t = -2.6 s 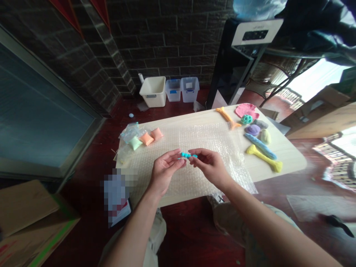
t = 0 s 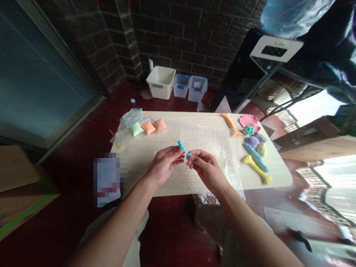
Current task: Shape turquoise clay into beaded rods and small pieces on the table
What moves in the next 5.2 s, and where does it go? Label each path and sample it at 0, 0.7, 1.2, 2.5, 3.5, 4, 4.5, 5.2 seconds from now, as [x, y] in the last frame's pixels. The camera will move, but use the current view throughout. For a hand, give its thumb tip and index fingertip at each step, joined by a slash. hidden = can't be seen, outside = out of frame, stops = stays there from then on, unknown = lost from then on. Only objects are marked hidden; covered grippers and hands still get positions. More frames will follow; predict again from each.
turquoise beaded clay rod: [181, 145] [192, 165] stops
small turquoise clay bead: [189, 156] [196, 152] [191, 155] [189, 157] [189, 158] [189, 158] [190, 161] hidden
left hand: [184, 150]/[183, 150] [190, 168]/[195, 168] [191, 156]/[191, 154] [192, 160]/[190, 155] [193, 162]/[191, 156] [193, 162]/[190, 157] [194, 163]/[191, 159] [165, 146]/[166, 144]
right hand: [190, 156]/[190, 155] [194, 155]/[196, 151] [190, 160]/[190, 156] [192, 158]/[191, 157] [192, 159]/[192, 159] [191, 160]/[190, 159] [190, 165]/[193, 163] [188, 155]/[188, 153]

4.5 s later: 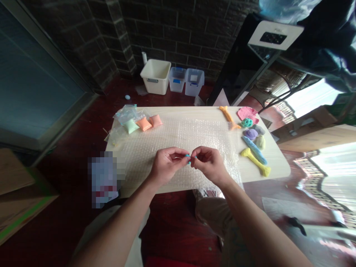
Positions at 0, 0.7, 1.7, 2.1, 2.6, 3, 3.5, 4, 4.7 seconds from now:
left hand: [192, 158]/[189, 154] [162, 143]/[162, 140] [164, 154]/[166, 149] [167, 146]/[169, 142] [184, 150]/[184, 153] [188, 153]/[194, 156] [184, 153]/[184, 154] [186, 153]/[184, 153] [188, 157]/[188, 155]
right hand: [188, 161]/[191, 159] [186, 150]/[186, 148] [171, 158]/[166, 153] [195, 142]/[193, 139] [183, 161]/[182, 150] [189, 158]/[183, 153] [187, 158]/[181, 154] [185, 159]/[184, 156] [186, 158]/[184, 158]

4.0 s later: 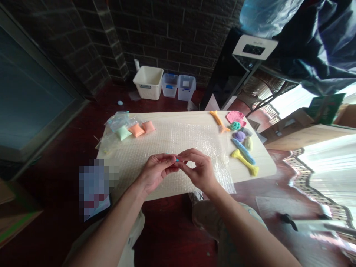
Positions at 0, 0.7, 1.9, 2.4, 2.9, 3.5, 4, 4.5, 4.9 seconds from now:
small turquoise clay bead: [177, 159] hidden [178, 157] [179, 158] [177, 157] [177, 157] [177, 160] [177, 158] [201, 145]
left hand: [177, 157]/[176, 158] [179, 162]/[180, 160] [177, 158]/[178, 156] [178, 158]/[179, 156] [177, 158]/[176, 155] [177, 159]/[177, 155] [177, 159]/[177, 159] [177, 158]/[177, 158] [183, 164]/[184, 162]
right hand: [177, 163]/[176, 161] [178, 163]/[176, 163] [179, 162]/[178, 157] [179, 162]/[177, 159] [179, 162]/[175, 159] [179, 162]/[177, 159] [178, 164]/[173, 157] [177, 163]/[175, 160] [197, 145]/[197, 143]

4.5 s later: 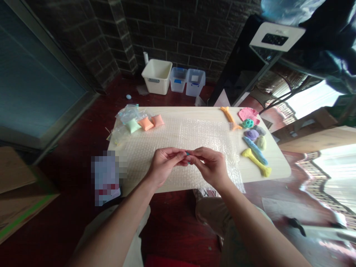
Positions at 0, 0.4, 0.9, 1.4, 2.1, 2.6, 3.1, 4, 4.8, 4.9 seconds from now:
turquoise beaded clay rod: [192, 162] [192, 162] [198, 154] [188, 143] [198, 150] [202, 148] [206, 147] [196, 148] stops
small turquoise clay bead: [188, 154] [213, 141] [204, 146] [194, 151] [194, 162] [197, 159] [192, 154] stops
left hand: [188, 154]/[187, 153] [193, 160]/[194, 158] [198, 156]/[197, 154] [185, 142]/[187, 141] [195, 151]/[196, 150] [197, 160]/[196, 147] [194, 157]/[192, 148] [195, 158]/[191, 149] [193, 154]/[190, 146] [192, 155]/[189, 147]
right hand: [188, 159]/[185, 155] [209, 141]/[208, 139] [212, 140]/[211, 140] [196, 153]/[193, 149] [194, 157]/[191, 149] [196, 154]/[195, 149] [200, 152]/[201, 149] [195, 155]/[196, 153] [193, 150]/[193, 154] [193, 151]/[193, 155]

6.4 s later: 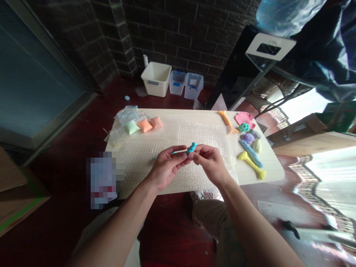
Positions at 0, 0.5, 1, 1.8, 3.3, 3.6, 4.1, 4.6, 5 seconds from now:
turquoise beaded clay rod: [192, 148] [189, 147] [189, 148] [190, 150] [189, 149] [189, 149] [188, 149] [185, 145] [185, 145]
right hand: [190, 156]/[190, 153] [190, 152]/[187, 150] [195, 148]/[191, 144] [194, 152]/[195, 146] [195, 151]/[194, 142] [195, 150]/[194, 146] [197, 149]/[197, 140] [184, 157]/[184, 152] [185, 154]/[182, 152]

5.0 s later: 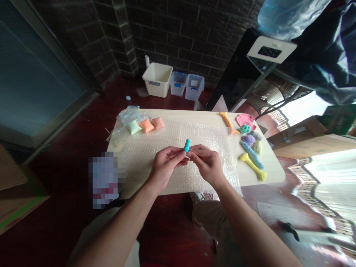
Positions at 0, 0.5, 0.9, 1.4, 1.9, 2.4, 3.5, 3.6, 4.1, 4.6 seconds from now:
turquoise beaded clay rod: [187, 146] [186, 146] [187, 146] [189, 146] [194, 149] [187, 148] [181, 151] stops
left hand: [187, 153]/[185, 152] [188, 153]/[186, 150] [187, 154]/[186, 150] [185, 152]/[181, 146] [170, 159]/[168, 150] [173, 157]/[172, 149] [183, 154]/[176, 146] [183, 153]/[176, 145] [184, 154]/[178, 148] [184, 155]/[178, 148]
right hand: [187, 154]/[184, 153] [189, 154]/[185, 154] [187, 156]/[185, 154] [187, 154]/[186, 152] [191, 155]/[197, 155] [188, 154]/[188, 154] stops

